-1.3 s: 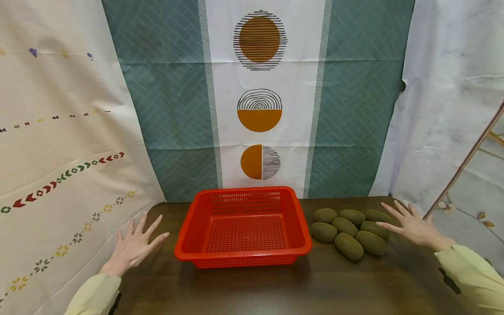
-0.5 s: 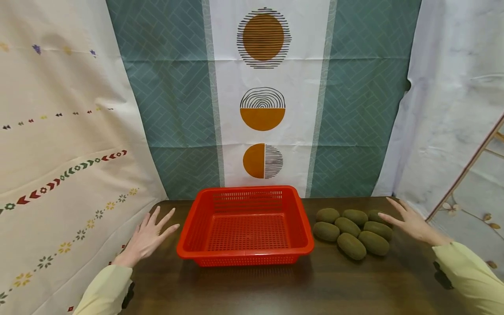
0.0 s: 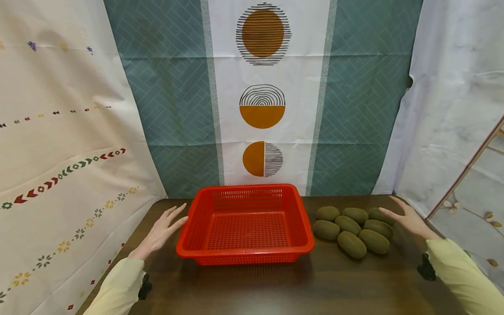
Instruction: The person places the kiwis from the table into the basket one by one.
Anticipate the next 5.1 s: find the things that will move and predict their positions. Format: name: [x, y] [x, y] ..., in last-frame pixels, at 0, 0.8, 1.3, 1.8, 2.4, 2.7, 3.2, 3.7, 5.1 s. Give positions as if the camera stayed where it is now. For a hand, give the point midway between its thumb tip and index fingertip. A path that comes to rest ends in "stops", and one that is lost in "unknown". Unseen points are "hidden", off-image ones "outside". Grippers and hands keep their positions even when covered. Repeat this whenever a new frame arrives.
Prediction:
brown kiwi: [380, 215] [380, 215] [380, 215] [381, 213] [373, 203] [363, 198] [339, 192] [309, 190] [232, 228]
right hand: [387, 202] [384, 212] [383, 215] [384, 215] [375, 201] [366, 196] [341, 191] [310, 188] [230, 226]

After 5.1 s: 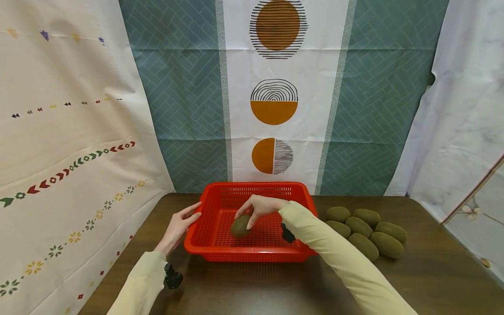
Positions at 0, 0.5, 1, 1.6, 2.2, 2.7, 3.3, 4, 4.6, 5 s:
brown kiwi: [241, 226] [229, 235] [229, 238] stops
right hand: [238, 224] [226, 232] [226, 236] [237, 223] [259, 204] [300, 186] [358, 191] [388, 214] [392, 226] [391, 228]

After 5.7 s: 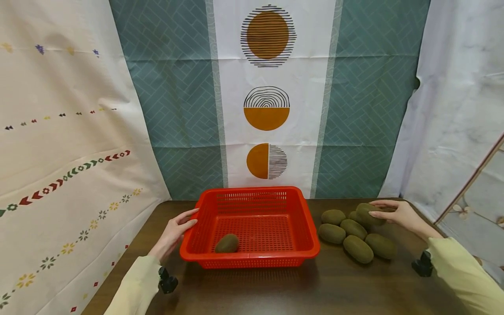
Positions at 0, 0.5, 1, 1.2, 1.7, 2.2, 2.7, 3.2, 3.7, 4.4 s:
brown kiwi: [371, 214] [322, 204] [276, 212] [265, 221] [255, 236] [251, 244] stops
right hand: [371, 208] [322, 200] [272, 209] [260, 218] [248, 235] [245, 244] [243, 246] [246, 231] [257, 214] [301, 198]

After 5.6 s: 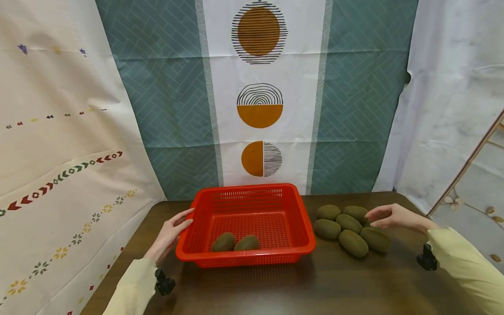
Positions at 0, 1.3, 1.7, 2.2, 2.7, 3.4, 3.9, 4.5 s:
brown kiwi: [376, 240] [374, 239] [369, 229] [346, 216] [311, 200] [258, 200] [237, 210] [222, 219]
right hand: [370, 222] [374, 233] [368, 223] [345, 208] [312, 195] [257, 197] [233, 208] [218, 218]

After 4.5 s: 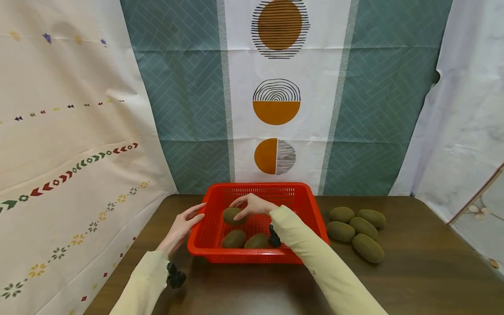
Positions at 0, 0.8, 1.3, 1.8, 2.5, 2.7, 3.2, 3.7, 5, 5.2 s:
brown kiwi: [235, 216] [229, 220] [227, 226] stops
right hand: [230, 214] [225, 217] [224, 220] [232, 214] [253, 200] [265, 197] [300, 190] [344, 193] [374, 213] [372, 214]

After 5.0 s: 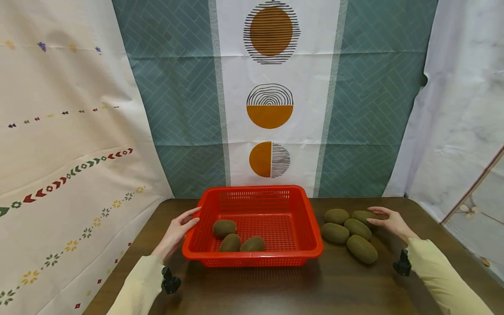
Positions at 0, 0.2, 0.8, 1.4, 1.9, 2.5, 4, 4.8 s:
brown kiwi: [365, 219] [365, 219] [364, 217] [359, 207] [334, 198] [296, 192] [252, 223] [248, 230]
right hand: [368, 213] [366, 215] [366, 214] [361, 203] [337, 194] [298, 189] [249, 221] [246, 227]

